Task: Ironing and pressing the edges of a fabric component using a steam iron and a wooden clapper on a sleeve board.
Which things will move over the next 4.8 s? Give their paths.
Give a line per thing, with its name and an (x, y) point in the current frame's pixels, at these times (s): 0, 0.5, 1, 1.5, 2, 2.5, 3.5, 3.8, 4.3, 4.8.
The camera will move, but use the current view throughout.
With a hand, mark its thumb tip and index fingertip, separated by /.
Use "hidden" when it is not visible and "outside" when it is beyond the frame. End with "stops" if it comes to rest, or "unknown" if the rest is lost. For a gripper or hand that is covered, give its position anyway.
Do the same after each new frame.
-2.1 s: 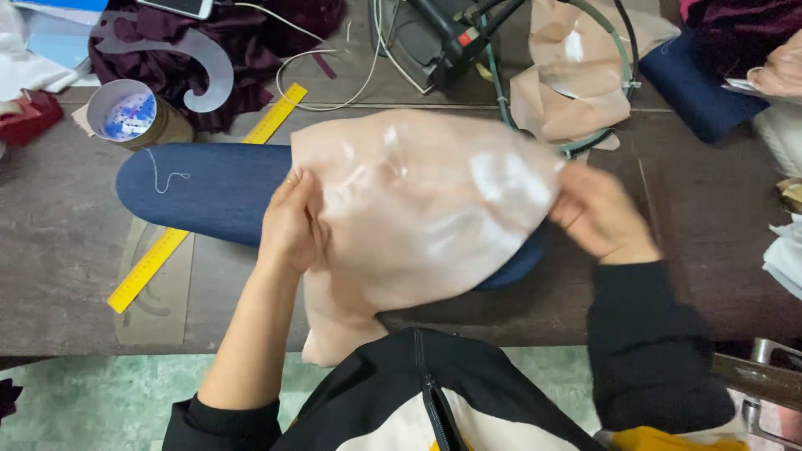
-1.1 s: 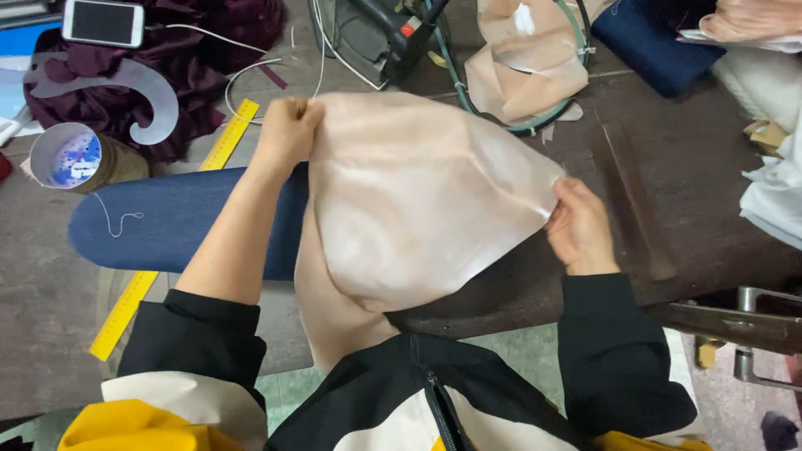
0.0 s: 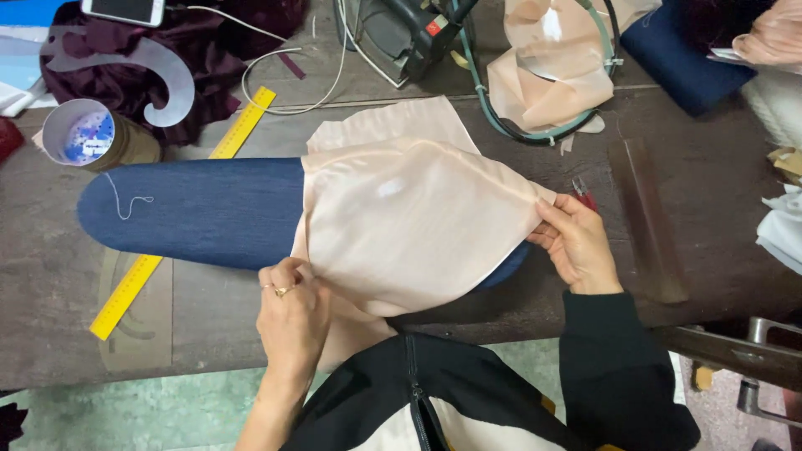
peach satin garment piece: (407, 219) (423, 222) (499, 198) (450, 219) (515, 180) (445, 197) (456, 200) (459, 195) (456, 198) (458, 191)
left hand: (313, 288)/(298, 271) (286, 238)/(289, 231) (499, 71)/(512, 68) (443, 281)/(443, 271) (487, 211)/(472, 192) (354, 200)/(373, 191) (393, 250)/(407, 194) (382, 238)/(397, 206) (403, 275)/(408, 212) (432, 237)/(435, 191)
right hand: (540, 202)/(538, 201) (580, 211)/(580, 200) (608, 346)/(609, 321) (545, 302)/(546, 290) (469, 283)/(465, 283) (563, 198)/(556, 195) (542, 149)/(539, 158) (557, 162)/(563, 146) (503, 240)/(507, 194) (496, 253)/(499, 200)

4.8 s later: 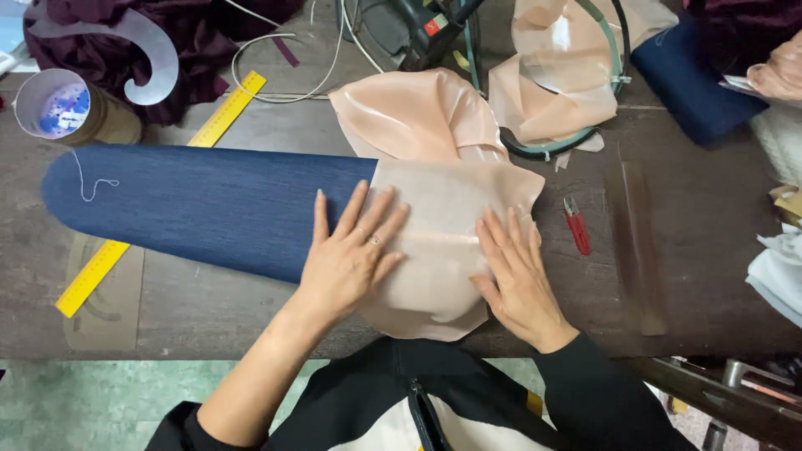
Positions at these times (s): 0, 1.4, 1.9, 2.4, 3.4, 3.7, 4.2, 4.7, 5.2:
peach satin garment piece: (439, 207) (431, 201) (431, 201) (431, 201) (433, 208) (430, 209) (434, 187) stops
dark wooden clapper: (637, 244) (377, 182) (202, 160) (203, 160) (189, 195) (189, 195) (185, 192) (213, 185) (423, 245)
steam iron with red button: (403, 31) (403, 31) (391, 12) outside (573, 282) (549, 281) (448, 258) (554, 280) (665, 263)
left hand: (402, 256)/(409, 208) (341, 243)/(308, 194) (204, 242)/(147, 210) (206, 248)/(133, 202) (368, 234)/(370, 233) (358, 239)/(360, 233) (226, 226)/(184, 191) (231, 218)/(198, 171) (400, 256)/(429, 220)
right hand: (468, 278)/(477, 224) (427, 150)/(409, 114) outside outside (579, 275)/(596, 274) (550, 270)/(573, 276) (435, 258)/(509, 261) (551, 269)/(562, 267) (685, 211)/(716, 275)

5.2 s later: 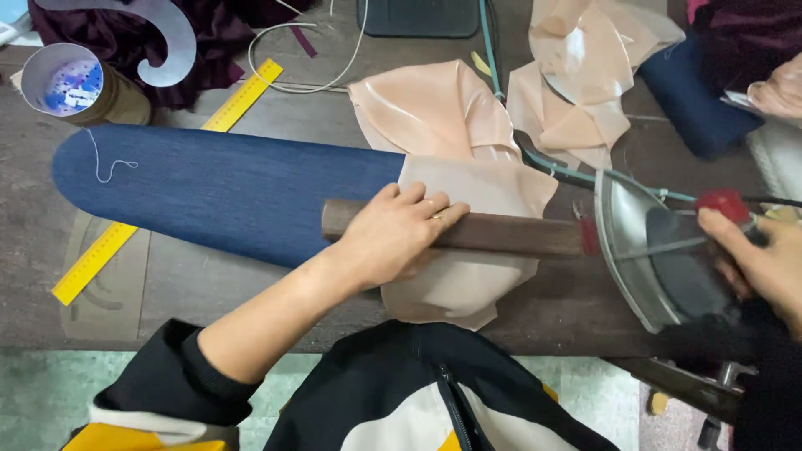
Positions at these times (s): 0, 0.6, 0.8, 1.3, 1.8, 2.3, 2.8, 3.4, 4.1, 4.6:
peach satin garment piece: (461, 182) (461, 182) (461, 182) (461, 182) (461, 182) (460, 200) (463, 200) (452, 210) (439, 204) (417, 203)
dark wooden clapper: (457, 232) (456, 234) (450, 222) (412, 206) (219, 131) (197, 155) stops
steam iron with red button: (683, 257) (457, 11) outside outside (413, 34) stops
left hand: (431, 243)/(463, 207) (443, 232)/(462, 211) (450, 223)/(467, 201) (398, 212)/(416, 185) (215, 174)/(193, 121) (338, 215)/(328, 188) (424, 213)/(393, 207) (370, 261)/(365, 231) (316, 223)/(311, 207) (279, 226)/(276, 218)
right hand: (704, 208)/(732, 269) outside outside outside (566, 235)/(549, 238) (570, 245)/(552, 241) (586, 243)/(564, 238) (544, 248)/(537, 242) (539, 257)/(540, 249) (522, 258)/(524, 254)

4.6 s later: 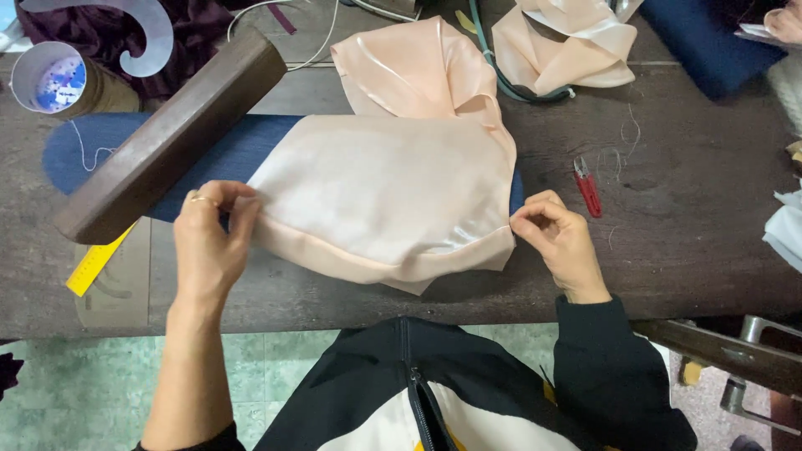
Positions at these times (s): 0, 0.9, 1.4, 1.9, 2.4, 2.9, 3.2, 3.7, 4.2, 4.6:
left hand: (256, 205)/(251, 197) (272, 203)/(278, 204) (258, 197)/(269, 200) (450, 281)/(455, 245) (455, 275)/(446, 226) (435, 273)/(414, 214) (439, 279)/(423, 223) (411, 253)/(408, 209) (430, 269)/(430, 227) (427, 271)/(414, 220)
right hand: (509, 222)/(512, 218) (518, 220)/(513, 209) (517, 162)/(522, 154) (512, 182)/(519, 179) (483, 250)/(471, 188) (459, 279)/(450, 213) (456, 288)/(435, 237) (448, 280)/(428, 235) (452, 288)/(434, 242) (543, 127)/(535, 86)

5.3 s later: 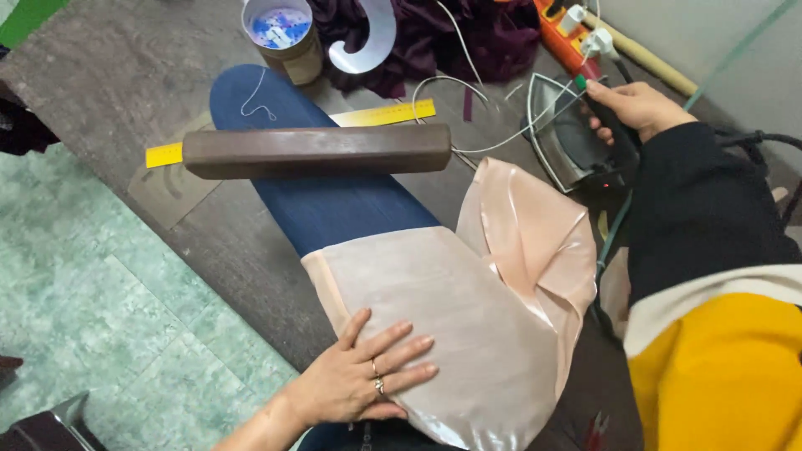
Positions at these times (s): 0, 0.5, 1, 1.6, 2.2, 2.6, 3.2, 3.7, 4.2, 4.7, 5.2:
steam iron with red button: (583, 132) (687, 304) outside outside outside outside outside outside (644, 293) (586, 130) (581, 177)
left hand: (408, 415)/(434, 367) (403, 415)/(428, 372) (375, 384)/(395, 348) (376, 375)/(393, 343) (341, 332)/(359, 307) (341, 330)/(358, 304) (325, 310)/(341, 292) (329, 307)/(342, 288) (330, 302)/(343, 276) (331, 291)/(342, 265) (301, 194)/(313, 134)
right hand: (584, 85)/(588, 112) (748, 255)/(748, 295) outside outside outside outside outside outside (676, 240)/(674, 264) (592, 96)/(600, 108) (667, 211)/(664, 202)

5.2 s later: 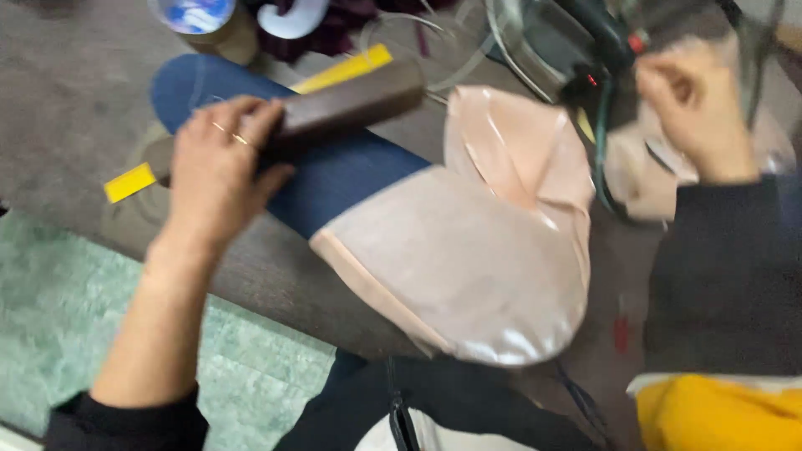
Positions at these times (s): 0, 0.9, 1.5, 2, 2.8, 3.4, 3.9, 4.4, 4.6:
peach satin garment piece: (476, 244) (476, 244) (476, 244) (466, 247) (486, 251) (562, 340) (636, 386) (691, 448) outside
dark wooden clapper: (288, 121) (522, 341) (484, 386) (314, 136) (281, 175) stops
left hand: (285, 170)/(277, 101) (485, 362)/(526, 319) (444, 374)/(497, 372) (270, 186)/(262, 137) (359, 246)/(345, 221) (407, 403)/(419, 385) (476, 444)/(479, 433) (578, 283)/(562, 288) (604, 265)/(587, 273)
right hand: (643, 76)/(638, 69) (656, 427)/(630, 419) (639, 419)/(615, 410) (556, 353)/(546, 354) (610, 345)/(598, 348) (766, 397)/(744, 400) outside outside outside

